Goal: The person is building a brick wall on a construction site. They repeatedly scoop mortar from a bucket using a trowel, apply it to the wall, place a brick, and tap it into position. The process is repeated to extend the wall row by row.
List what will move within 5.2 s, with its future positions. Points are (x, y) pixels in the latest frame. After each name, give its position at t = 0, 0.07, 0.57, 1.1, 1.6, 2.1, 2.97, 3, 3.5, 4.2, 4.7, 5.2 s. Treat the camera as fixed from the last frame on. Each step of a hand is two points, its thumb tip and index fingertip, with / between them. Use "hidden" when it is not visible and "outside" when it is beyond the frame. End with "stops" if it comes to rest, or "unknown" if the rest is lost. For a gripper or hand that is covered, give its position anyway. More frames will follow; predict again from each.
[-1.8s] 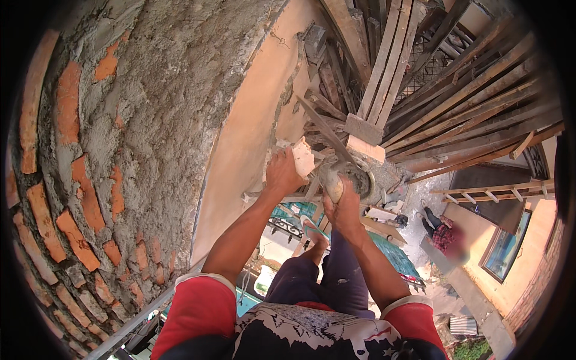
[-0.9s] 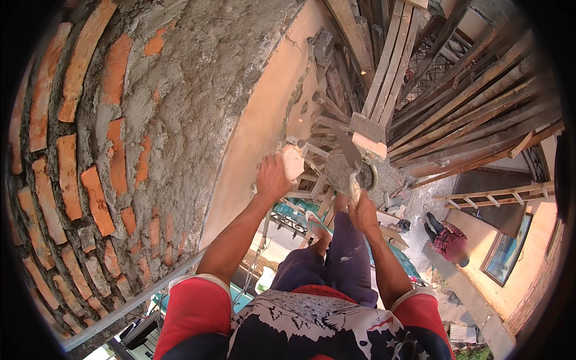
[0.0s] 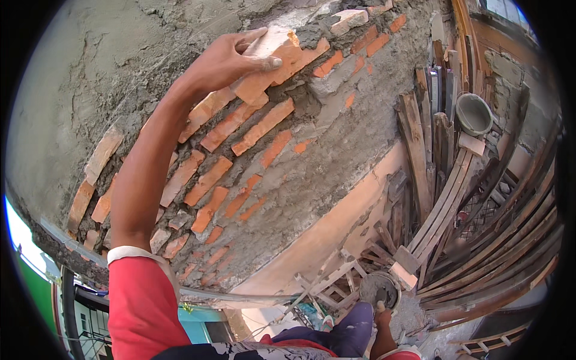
steel trowel with pale handle: (381, 301) (382, 300) (384, 300) (384, 300) (384, 298) (388, 297) (383, 301) (383, 300) (387, 306) (379, 307) (385, 310) (378, 235)
left hand: (285, 74)/(269, 42) (277, 58)/(264, 31) (279, 45)/(277, 36) (277, 51)/(273, 38) (275, 54)/(271, 41) (274, 53)/(275, 40) (271, 53)/(276, 38) (271, 53)/(275, 39) (343, 207)/(350, 188) (368, 291)/(363, 284) (361, 284)/(356, 281) (304, 298)/(300, 294)
right hand: (377, 309)/(385, 311) (377, 308)/(385, 309) (381, 309)/(387, 311) (382, 303)/(388, 310) (381, 303)/(388, 307) (387, 307)/(395, 306) (382, 310)/(389, 312) (382, 310)/(390, 312) (387, 318)/(394, 313) (373, 313)/(374, 317) (384, 323)/(381, 329) (407, 256)/(414, 263)

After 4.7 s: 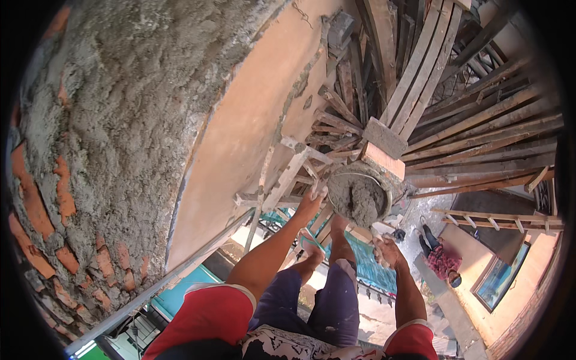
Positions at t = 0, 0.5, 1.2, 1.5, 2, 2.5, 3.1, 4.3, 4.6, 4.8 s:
steel trowel with pale handle: (369, 219) (391, 191) hidden hidden hidden hidden hidden hidden hidden hidden
left hand: (325, 190)/(317, 183) (253, 240)/(249, 230) (261, 269)/(261, 265) (251, 267)/(251, 259) (248, 276)/(248, 269) (248, 275)/(246, 266) unknown
right hand: (374, 239)/(371, 246) (503, 287)/(495, 266) unknown

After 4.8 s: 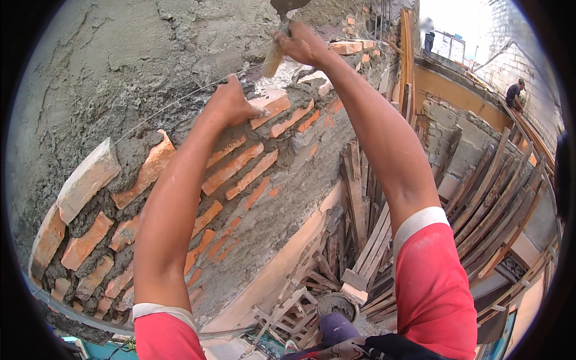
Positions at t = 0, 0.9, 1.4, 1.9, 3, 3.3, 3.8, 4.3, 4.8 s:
steel trowel with pale handle: (284, 18) (276, 14) (304, 141) (254, 185) (342, 148) (367, 186) (379, 282) (370, 305) (372, 294)
broken orange brick with whitish top: (267, 105) (264, 107) (255, 107) (253, 105) (231, 120) (224, 127) stops
left hand: (260, 114)/(232, 89) (261, 115)/(234, 89) (256, 109)/(232, 90) (247, 92)/(234, 88) (250, 118)/(237, 90) (247, 122)/(234, 94) (245, 120)/(241, 92) (242, 117)/(242, 92) (249, 119)/(246, 96)
right hand: (268, 42)/(282, 43) (269, 23)/(284, 24) (293, 155)/(296, 159) (241, 199)/(236, 208) (330, 160)/(324, 158) (350, 207)/(347, 205) (364, 296)/(366, 302) (356, 316)/(358, 323) (360, 306)/(359, 312)

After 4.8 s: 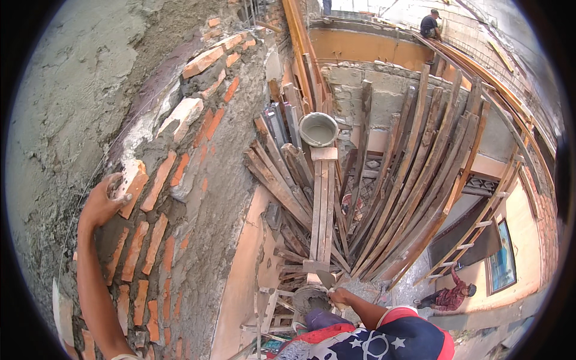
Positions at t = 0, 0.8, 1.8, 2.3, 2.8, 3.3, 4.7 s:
steel trowel with pale handle: (329, 284) (315, 293) (315, 304) (321, 302) stops
dark gray-brown brick: (316, 266) (316, 266) (316, 266) (316, 266) (316, 266) (305, 262) (58, 173)
left hand: (129, 198)/(121, 173) (138, 190)/(129, 167) outside outside outside outside (55, 191)/(45, 160)
right hand: (327, 295)/(330, 299) (322, 300)/(326, 302) (324, 309)/(331, 309) (337, 306)/(343, 303) (327, 271)/(332, 262) (321, 272)/(320, 262) (301, 279)/(299, 269)

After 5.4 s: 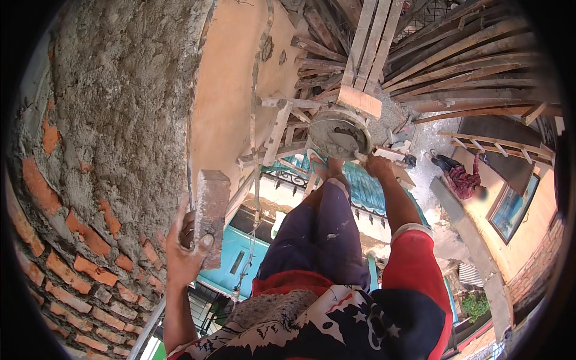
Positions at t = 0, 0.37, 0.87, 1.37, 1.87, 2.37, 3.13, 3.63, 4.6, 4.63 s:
steel trowel with pale handle: (352, 148) (364, 162) (347, 148) (365, 159) hidden hidden hidden outside outside outside
dark gray-brown brick: (211, 219) (254, 222) (251, 239) (251, 242) (250, 249) (243, 270) hidden hidden hidden hidden
left hand: (211, 237)/(187, 198) (256, 240)/(243, 215) (255, 248)/(242, 227) (256, 256)/(241, 238) (258, 263)/(240, 248) (254, 282)/(235, 269) unknown
right hand: (363, 164)/(371, 158) (356, 172)/(368, 166) (345, 163)/(346, 165) (386, 185)/(384, 178) unknown

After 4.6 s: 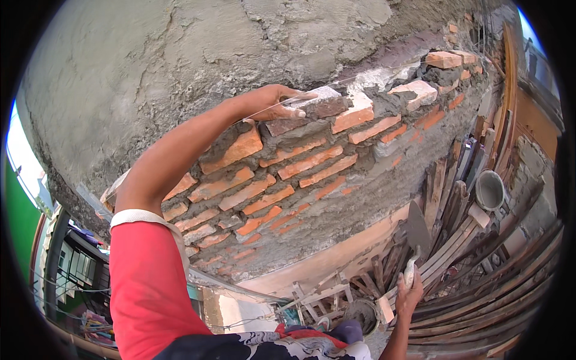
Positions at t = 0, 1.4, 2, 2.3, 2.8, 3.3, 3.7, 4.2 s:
steel trowel with pale handle: (418, 245) (298, 166) (325, 171) (283, 182) (343, 257) (386, 343) (376, 343) (365, 324)
dark gray-brown brick: (304, 110) (308, 110) (307, 109) (307, 109) (316, 114) hidden hidden hidden
left hand: (306, 119)/(316, 96) (288, 122)/(300, 97) (289, 120)/(299, 96) (290, 117)/(299, 93) (303, 142)/(298, 92) (292, 322)/(295, 318) (260, 324)/(261, 323) (334, 316)/(336, 308)
right hand: (401, 277)/(412, 266) (290, 204)/(295, 198) (319, 205)/(325, 202) (286, 216)/(291, 213) (340, 282)/(345, 278) (371, 343)/(375, 345) (364, 338)/(367, 341) (354, 333)/(360, 334)

